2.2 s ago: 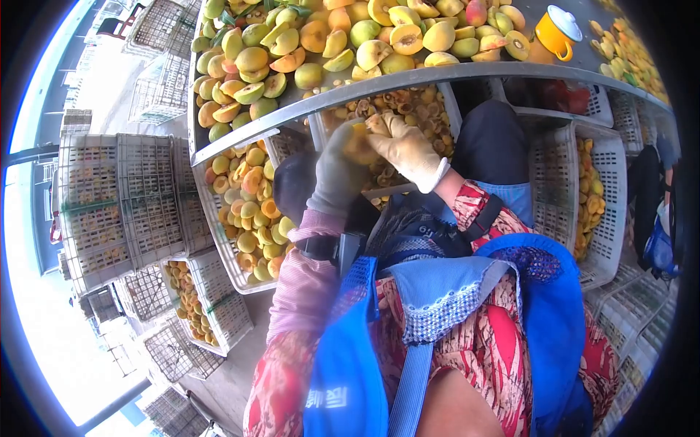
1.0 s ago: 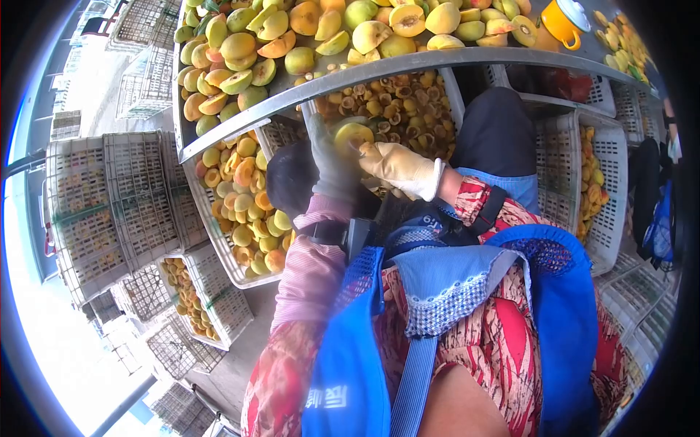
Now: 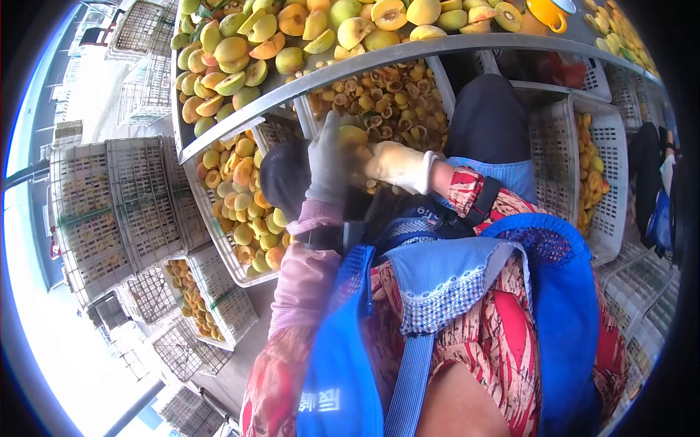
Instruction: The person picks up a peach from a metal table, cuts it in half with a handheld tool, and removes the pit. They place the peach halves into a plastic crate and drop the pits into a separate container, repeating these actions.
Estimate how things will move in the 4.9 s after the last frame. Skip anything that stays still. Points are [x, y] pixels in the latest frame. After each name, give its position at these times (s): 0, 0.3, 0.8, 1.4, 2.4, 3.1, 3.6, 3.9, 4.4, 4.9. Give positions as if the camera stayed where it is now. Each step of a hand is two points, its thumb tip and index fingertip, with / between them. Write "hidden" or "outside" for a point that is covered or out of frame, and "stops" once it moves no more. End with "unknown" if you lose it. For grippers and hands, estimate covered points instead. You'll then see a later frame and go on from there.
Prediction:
metal pitting tool with wooden handle: [364, 153] [367, 150] [366, 154] [375, 165] [368, 135] [388, 89] [353, 127] [354, 133] [362, 144] [368, 166]
yellow-green peach half: [352, 142] [359, 139] [359, 138] [375, 154] hidden hidden hidden hidden hidden hidden
yellow peach half: hidden hidden hidden hidden hidden [352, 96] [339, 127] [339, 131] [348, 138] [364, 148]
left hand: [345, 126]/[348, 121] [345, 113]/[361, 117] [338, 108]/[361, 119] [373, 124]/[382, 138] [257, 34]/[227, 27] [363, 109]/[335, 65] [337, 115]/[338, 108] [320, 118]/[332, 110] [332, 117]/[349, 117] [354, 117]/[371, 127]
right hand: [359, 170]/[368, 178] [367, 165]/[379, 175] [364, 169]/[375, 176] [377, 183]/[391, 189] [373, 148]/[381, 139] [374, 92]/[358, 91] [353, 146]/[362, 138] [349, 152]/[356, 140] [359, 158]/[367, 163] [371, 181]/[383, 192]

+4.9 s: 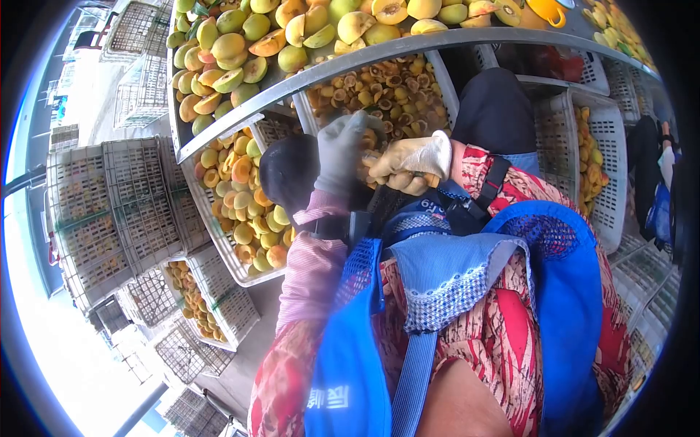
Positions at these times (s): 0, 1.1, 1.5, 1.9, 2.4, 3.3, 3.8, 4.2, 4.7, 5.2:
metal pitting tool with wooden handle: [372, 161] [383, 150] [373, 132] [381, 99] [355, 132] [364, 134] [369, 140] [367, 136] [370, 136] [372, 140]
orange peach half: [268, 44] [268, 44] [273, 38] [344, 103] [327, 120] [352, 136] [353, 140] [351, 134] [356, 137] [359, 136]
left hand: [357, 111]/[373, 121] [220, 148]/[214, 141] [266, 55]/[265, 31] [328, 123]/[343, 82] [319, 115]/[318, 102] [367, 134]/[358, 117] [360, 143]/[360, 124] [345, 124]/[352, 118] [350, 120]/[355, 120] [337, 119]/[343, 112]
right hand: [376, 175]/[388, 186] [394, 155]/[395, 144] [383, 140]/[389, 130] [369, 80]/[358, 101] [353, 151]/[356, 140] [367, 151]/[371, 148] [373, 155]/[376, 144] [367, 150]/[373, 139] [370, 146]/[376, 141] [372, 167]/[374, 150]

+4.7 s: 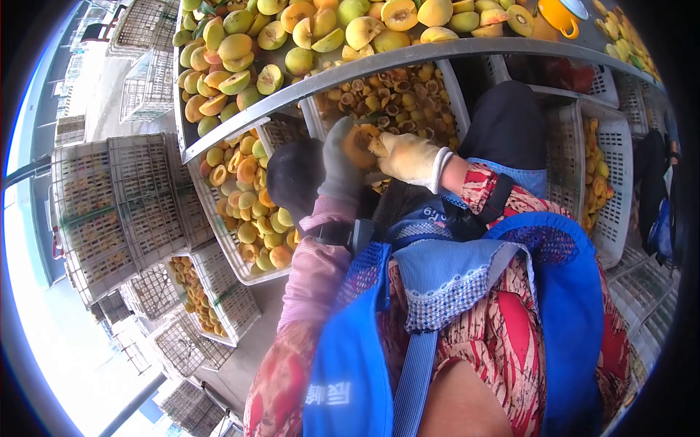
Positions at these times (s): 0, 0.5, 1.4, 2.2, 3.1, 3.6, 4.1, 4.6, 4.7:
metal pitting tool with wooden handle: [375, 145] [377, 148] [376, 168] [386, 140] [384, 152] [383, 157] [370, 107] [360, 134] [367, 118]
orange peach half: [361, 145] [364, 145] [369, 149] [373, 138] hidden hidden hidden hidden hidden
green-skinned peach half: [234, 83] [234, 83] [234, 83] [234, 83] [234, 83] [234, 83] [317, 94] [328, 125] [340, 126]
left hand: [356, 128]/[361, 128] [343, 128]/[349, 120] [359, 124]/[362, 113] [353, 118]/[355, 111] [237, 250]/[237, 254] [207, 126]/[189, 118] [326, 117]/[309, 77] [295, 119]/[319, 102] [313, 116]/[329, 101]
right hand: [375, 156]/[381, 149] [376, 176]/[379, 158] [373, 170]/[388, 177] [383, 158]/[392, 147] [404, 156]/[409, 143] [388, 165]/[394, 155] [361, 103]/[357, 114] [356, 151]/[358, 157] [359, 142]/[362, 141]

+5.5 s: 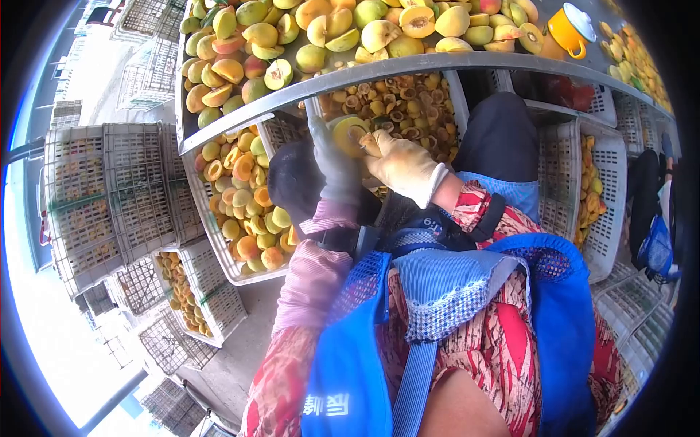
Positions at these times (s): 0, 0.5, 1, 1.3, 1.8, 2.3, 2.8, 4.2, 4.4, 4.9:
metal pitting tool with wooden handle: [367, 143] [373, 152] [373, 158] [378, 167] [382, 169] [376, 154] [378, 148] [378, 127] [370, 106] [373, 140]
green-skinned peach half: [350, 137] [355, 141] [363, 145] [367, 144] [374, 147] [366, 141] [365, 139] hidden hidden hidden
orange-yellow peach half: [227, 70] [227, 70] [227, 70] [227, 70] [227, 70] [227, 70] [227, 70] [237, 67] [330, 116] [355, 138]
left hand: [314, 123]/[333, 113] [324, 120]/[348, 116] [342, 112]/[360, 122] [349, 111]/[369, 124] [355, 112]/[383, 130] [339, 122]/[352, 117] [359, 130]/[354, 121] [242, 71]/[228, 58] [323, 104]/[323, 93] [352, 128]/[351, 117]
right hand: [366, 163]/[373, 146] [366, 170]/[367, 155] [376, 181]/[380, 185] [375, 178]/[388, 179] [377, 178]/[391, 186] [375, 171]/[380, 179] [387, 163]/[393, 153] [372, 142]/[373, 129] [362, 124]/[357, 110] [372, 159]/[385, 147]

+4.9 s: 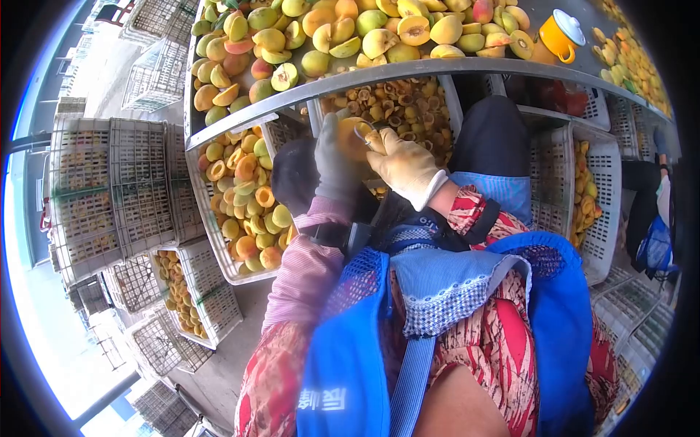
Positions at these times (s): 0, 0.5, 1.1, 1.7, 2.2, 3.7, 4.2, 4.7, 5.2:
metal pitting tool with wooden handle: [372, 139] [371, 142] [379, 153] [378, 157] [382, 156] [387, 151] [380, 128] [383, 126] [368, 143]
orange-yellow peach half: [354, 138] [357, 136] [367, 144] [371, 143] [377, 137] hidden hidden hidden hidden
golden peach half: [226, 95] [226, 95] [226, 95] [226, 95] [226, 95] [226, 95] [239, 86] [360, 133] [354, 136]
left hand: [353, 127]/[352, 118] [339, 122]/[343, 111] [346, 117]/[356, 116] [355, 118]/[364, 121] [368, 116]/[378, 121] [212, 146]/[192, 143] [238, 99]/[238, 79] [339, 121]/[354, 105] [336, 123]/[348, 113]
right hand: [370, 156]/[383, 146] [369, 158]/[381, 148] [379, 168]/[375, 153] [376, 172]/[383, 177] [383, 167]/[395, 172] [384, 164]/[392, 166] [373, 141]/[373, 143] [374, 128]/[366, 133] [366, 160]/[377, 152]

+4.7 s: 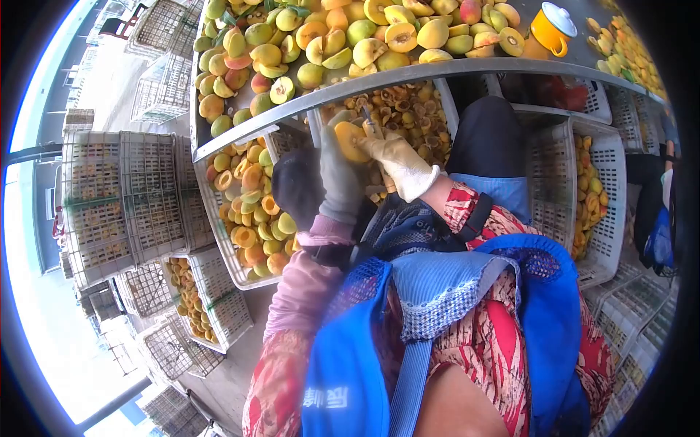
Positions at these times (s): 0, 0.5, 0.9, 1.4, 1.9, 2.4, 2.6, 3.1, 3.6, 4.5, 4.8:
metal pitting tool with wooden handle: [373, 133] [362, 150] [366, 162] [368, 163] [369, 163] [378, 157] [370, 145] [397, 147] [393, 129] [384, 136] [383, 143]
golden peach half: [351, 141] [348, 144] [353, 150] [362, 144] [367, 145] [367, 150] [361, 146] hidden hidden hidden hidden
yellow peach half: hidden hidden hidden hidden hidden hidden hidden hidden hidden [315, 67] [325, 133]
left hand: [330, 132]/[345, 115] [330, 133]/[342, 122] [333, 132]/[352, 128] [345, 126]/[361, 126] [357, 132]/[368, 127] [348, 134]/[363, 128] [335, 131]/[356, 123] [213, 167]/[208, 164] [287, 36]/[268, 30] [311, 72]/[303, 57] [328, 136]/[329, 123]
right hand: [364, 136]/[358, 140] [361, 166]/[372, 158] [362, 178]/[368, 167] [362, 173]/[368, 183] [367, 173]/[377, 183] [383, 166]/[388, 163] [380, 150]/[384, 147] [398, 162]/[395, 149] [386, 142]/[398, 128] [384, 136]/[377, 116] [376, 143]/[384, 128]

